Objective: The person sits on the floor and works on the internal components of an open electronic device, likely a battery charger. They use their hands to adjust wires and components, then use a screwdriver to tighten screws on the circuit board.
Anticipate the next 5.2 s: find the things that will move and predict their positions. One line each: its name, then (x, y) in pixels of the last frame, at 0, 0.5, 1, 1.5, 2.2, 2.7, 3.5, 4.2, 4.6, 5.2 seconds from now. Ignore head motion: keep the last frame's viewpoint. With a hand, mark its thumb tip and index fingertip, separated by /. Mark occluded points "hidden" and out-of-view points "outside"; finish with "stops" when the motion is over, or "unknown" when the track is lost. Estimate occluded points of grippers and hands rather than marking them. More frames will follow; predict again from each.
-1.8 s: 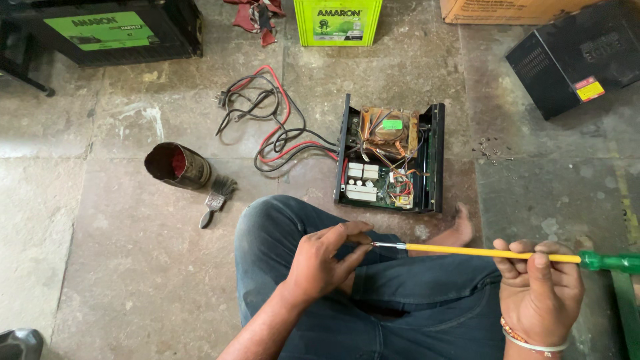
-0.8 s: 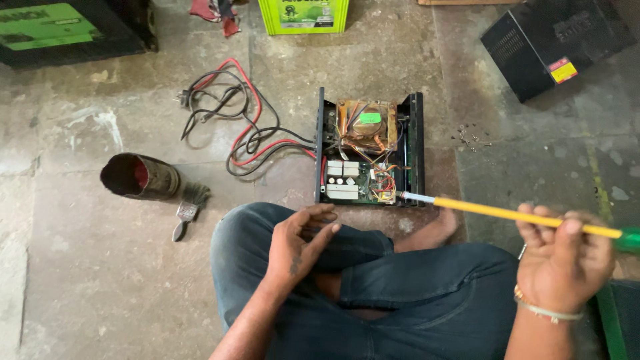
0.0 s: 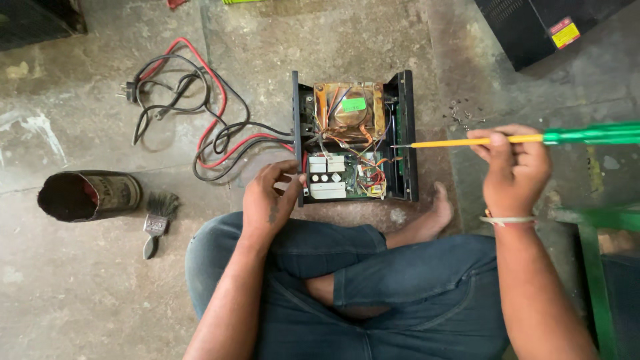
long yellow screwdriver with green handle: (525, 138) (495, 126) (462, 129) (453, 135) (448, 135) (444, 135) (435, 134) (439, 141) (438, 129) (437, 121)
left hand: (302, 177)/(295, 162) (307, 174)/(297, 160) (307, 172)/(297, 160) (305, 172)/(297, 160) (306, 171)/(296, 158) (305, 171)/(297, 158) (304, 167)/(294, 153) (414, 153)/(414, 137) (413, 149)/(414, 142) (415, 144)/(416, 138)
right hand: (499, 132)/(497, 131) (464, 126)/(464, 123) (435, 130)/(436, 129) (428, 136)/(430, 134) (427, 135)/(429, 133) (423, 137)/(428, 133) (413, 136)/(424, 132) (408, 140)/(435, 140) (419, 140)/(423, 130) (426, 137)/(426, 127)

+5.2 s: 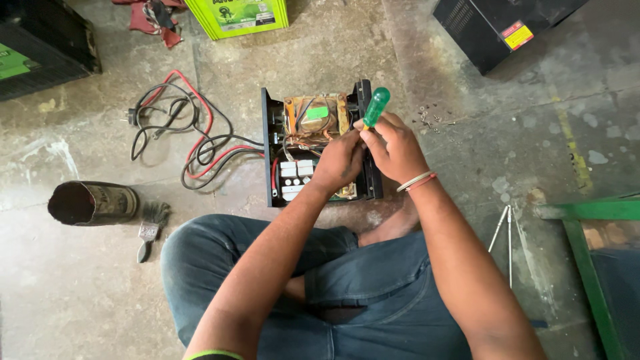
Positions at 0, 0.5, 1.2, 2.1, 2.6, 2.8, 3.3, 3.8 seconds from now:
long yellow screwdriver with green handle: (370, 119) (365, 124) (358, 121) (359, 126) (619, 99) outside outside outside
left hand: (364, 144)/(364, 138) (362, 146)/(361, 133) (359, 144)/(352, 128) (283, 182)/(287, 166) (429, 186)/(433, 178) (425, 150)/(428, 143) (431, 119)/(435, 114) (438, 123)/(434, 122)
right hand: (362, 134)/(362, 126) (363, 134)/(367, 126) (358, 133)/(365, 122) (347, 137)/(360, 130) (616, 95)/(609, 86) outside/(632, 78) outside outside

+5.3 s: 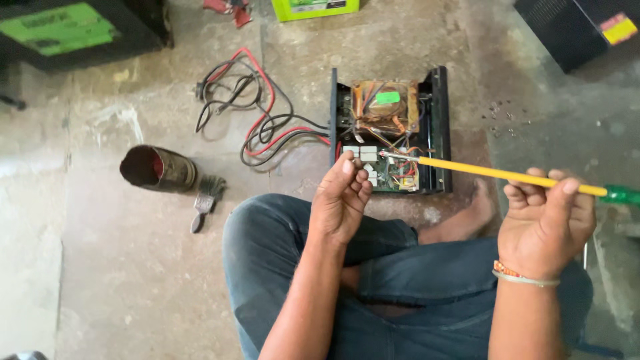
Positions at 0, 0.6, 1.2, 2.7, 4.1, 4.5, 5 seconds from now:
long yellow screwdriver with green handle: (535, 181) (514, 178) (502, 185) (496, 193) (514, 186) (517, 187) (562, 180)
small metal screw: (357, 162) (362, 158) (349, 154) (343, 156) (363, 165) (364, 163) (406, 144)
left hand: (346, 165)/(351, 154) (359, 168)/(360, 158) (350, 165)/(346, 156) (334, 161)/(339, 152) (355, 171)/(358, 160) (355, 170)/(356, 152) (338, 157)/(351, 151)
right hand: (570, 192)/(552, 187) (551, 187)/(532, 187) (526, 198)/(516, 192) (527, 207)/(517, 201) (555, 199)/(541, 197) (560, 198)/(543, 198) (609, 201)/(592, 195)

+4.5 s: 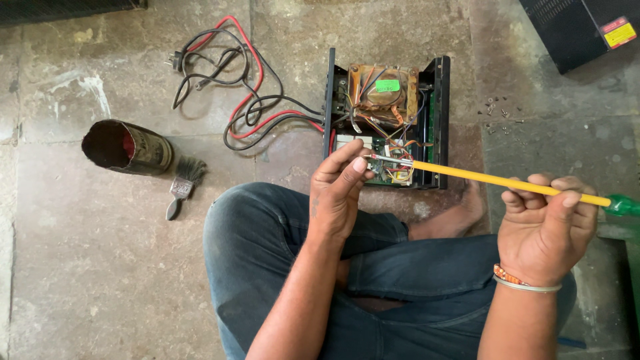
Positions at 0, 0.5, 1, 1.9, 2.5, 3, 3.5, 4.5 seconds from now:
long yellow screwdriver with green handle: (525, 187) (572, 182) (602, 187) (551, 174) (493, 162) (494, 154) stops
small metal screw: (368, 155) (410, 136) (432, 148) (447, 164) hidden hidden hidden hidden
left hand: (359, 163)/(360, 143) (338, 147)/(351, 140) (352, 148)/(358, 143) (392, 174)/(391, 174) (391, 178)/(389, 173) (398, 180)/(392, 171) (410, 174)/(425, 159) (407, 175)/(419, 153)
right hand: (571, 201)/(551, 199) (620, 206)/(600, 199) (617, 188)/(601, 183) (512, 162)/(513, 164) (469, 161)/(476, 157) (474, 155)/(479, 149) stops

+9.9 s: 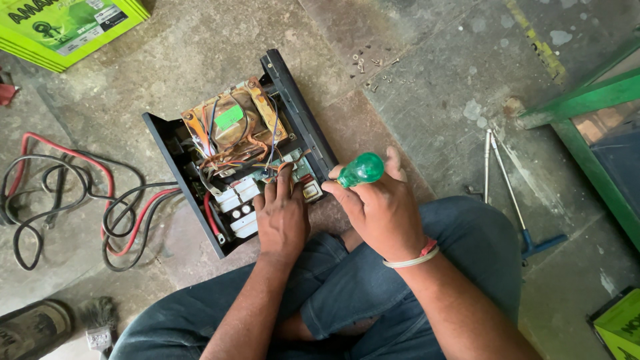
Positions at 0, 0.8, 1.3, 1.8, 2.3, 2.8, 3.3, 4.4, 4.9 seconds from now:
long yellow screwdriver with green handle: (351, 175) (347, 170) (340, 167) (337, 169) (344, 177) (348, 180) (340, 173) (344, 173) (340, 169)
left hand: (303, 202)/(299, 180) (302, 202)/(304, 178) (331, 194)/(323, 178) (326, 191)/(324, 183) (329, 195)/(324, 187) (331, 196)/(323, 187) (331, 189)/(320, 179) (329, 191)/(327, 183) (328, 189)/(328, 181)
right hand: (329, 188)/(335, 179) (324, 187)/(339, 180) (320, 184)/(338, 183) (330, 187)/(324, 173) (328, 191)/(324, 181) (328, 192)/(327, 188) (328, 188)/(333, 180) (324, 189)/(327, 176) (323, 189)/(329, 173)

